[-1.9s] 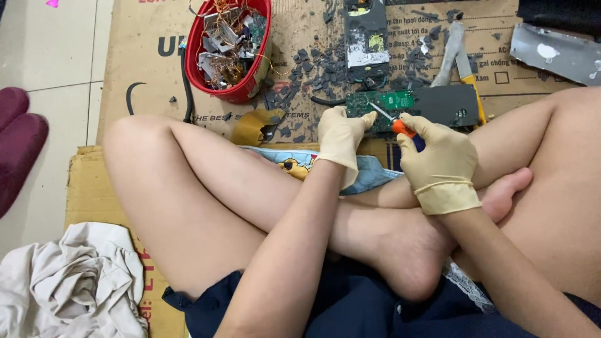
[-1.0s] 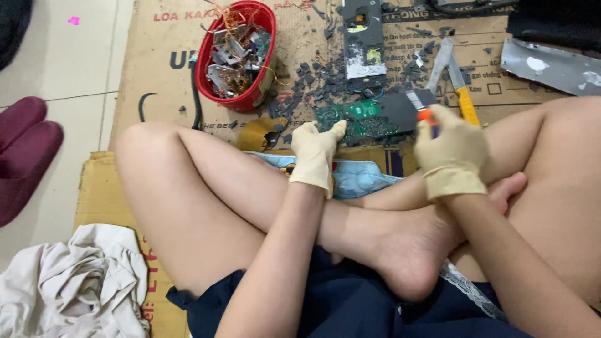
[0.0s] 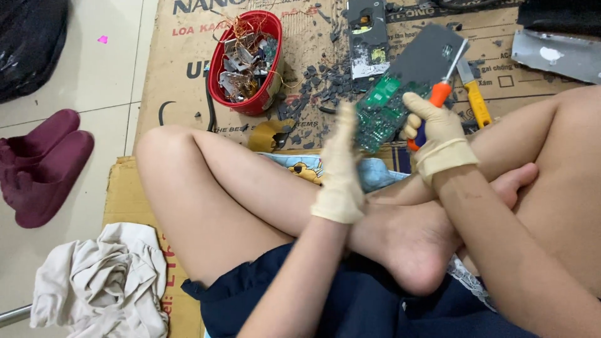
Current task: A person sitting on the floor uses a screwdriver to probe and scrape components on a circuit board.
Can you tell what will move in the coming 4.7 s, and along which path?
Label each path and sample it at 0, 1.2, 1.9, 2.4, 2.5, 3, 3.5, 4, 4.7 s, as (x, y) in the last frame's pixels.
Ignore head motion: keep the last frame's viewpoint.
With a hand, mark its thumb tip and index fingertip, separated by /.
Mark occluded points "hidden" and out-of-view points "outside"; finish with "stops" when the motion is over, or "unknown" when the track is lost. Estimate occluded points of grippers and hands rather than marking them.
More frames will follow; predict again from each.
green circuit board with gray coating: (406, 86) (364, 117) (365, 120) (367, 123) (366, 121) (362, 116) (362, 119) stops
orange and blue screwdriver: (439, 94) (384, 137) (381, 143) (385, 121) (386, 134) (383, 140) (383, 137) (382, 134) (384, 130)
left hand: (349, 95)/(344, 120) (368, 126)/(353, 129) (369, 139)/(354, 134) (374, 135)/(352, 134) (370, 132)/(349, 132) (364, 131)/(345, 137) (367, 131)/(346, 138) (363, 135)/(342, 142) (362, 138)/(339, 144)
right hand: (403, 94)/(421, 104) (385, 146)/(382, 122) (386, 157)/(378, 129) (387, 132)/(380, 105) (389, 145)/(382, 118) (386, 155)/(380, 135) (387, 158)/(378, 132) (385, 149)/(375, 126) (397, 142)/(373, 118)

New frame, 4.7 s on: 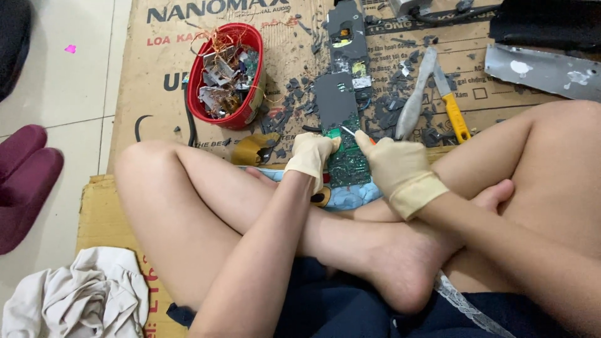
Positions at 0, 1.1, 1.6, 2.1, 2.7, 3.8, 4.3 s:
orange and blue screwdriver: (367, 142) (358, 135) (348, 115) (349, 100) (358, 110) (462, 82) (460, 83)
left hand: (345, 147)/(323, 153) (345, 140)/(329, 145) (347, 143)/(331, 143) (340, 141)/(328, 148) stops
right hand: (380, 153)/(356, 131) (364, 153)/(352, 126) (359, 128)/(344, 109) (348, 106)/(351, 120) (339, 134)/(360, 131) (454, 75)/(459, 120) (438, 87)/(443, 126)

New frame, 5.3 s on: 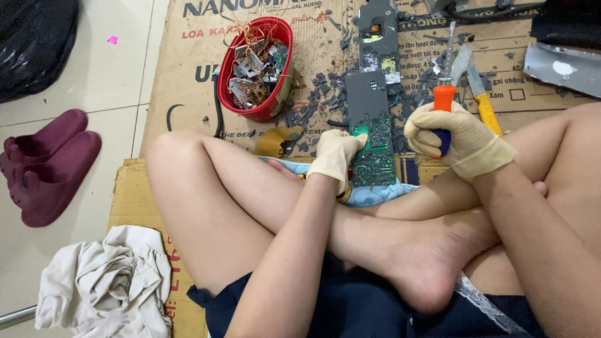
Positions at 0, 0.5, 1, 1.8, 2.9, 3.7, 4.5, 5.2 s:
orange and blue screwdriver: (444, 95) (425, 103) (394, 142) (394, 152) (393, 150) (399, 133) (384, 140) (392, 148)
right hand: (415, 119)/(405, 132) (401, 126)/(398, 135) (394, 145)/(390, 129) (399, 163)/(395, 145) (395, 159)/(392, 143) (400, 138)/(398, 127) (383, 135)/(389, 138) (392, 153)/(392, 138)

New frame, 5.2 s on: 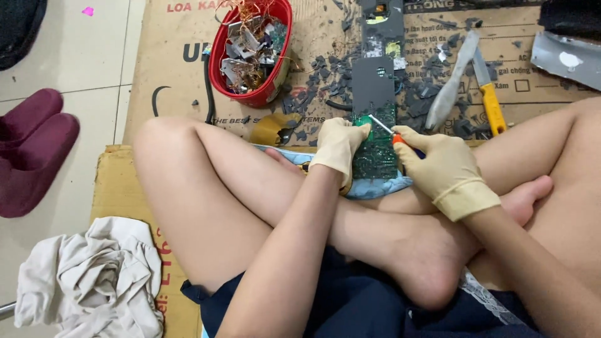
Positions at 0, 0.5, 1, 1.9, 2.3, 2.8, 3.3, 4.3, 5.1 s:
green circuit board with gray coating: (374, 117) (376, 116) (374, 115) (374, 118) (374, 118) (372, 116) (370, 117) (368, 109) (366, 107)
orange and blue screwdriver: (397, 139) (407, 141) (391, 139) (401, 137) (404, 133) (402, 126) (400, 120) (374, 117) (371, 108)
right hand: (398, 144)/(397, 129) (410, 149)/(409, 133) (396, 147)/(396, 130) (404, 145)/(404, 126) (405, 139)/(401, 123) (402, 133)/(401, 117) (395, 128)/(394, 112) (372, 125)/(372, 112) (371, 116)/(383, 88)

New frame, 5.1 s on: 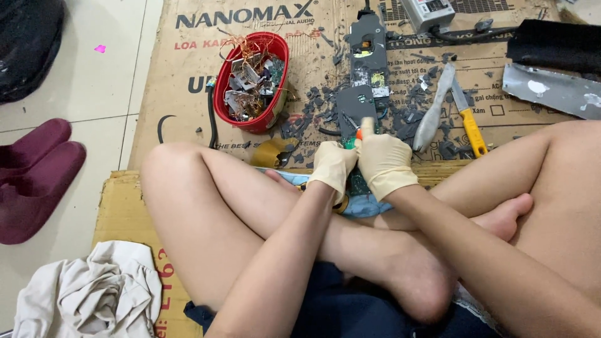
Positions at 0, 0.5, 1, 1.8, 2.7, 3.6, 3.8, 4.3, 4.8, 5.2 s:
green circuit board with gray coating: (356, 133) (362, 140) (362, 140) (363, 138) (365, 140) (364, 140) (363, 140) (364, 141) (358, 130) (353, 122)
orange and blue screwdriver: (360, 134) (361, 129) (445, 89) (390, 139) (391, 139) (392, 138) (392, 140) (392, 138) (418, 107) (392, 125)
left hand: (358, 145)/(349, 155) (358, 142)/(350, 156) (355, 149)/(346, 153) (361, 147)/(346, 147) (352, 122)/(336, 141) (350, 125)/(345, 131) (351, 124)/(345, 131) (358, 129)/(342, 141) (351, 129)/(340, 136) (346, 129)/(338, 133)
right hand: (360, 141)/(370, 116) (355, 138)/(348, 114) (440, 99)/(425, 85) (379, 145)/(389, 115) (381, 143)/(391, 115) (383, 142)/(391, 116) (383, 143)/(391, 118) (383, 141)/(392, 118) (406, 116)/(418, 102) (382, 143)/(394, 139)

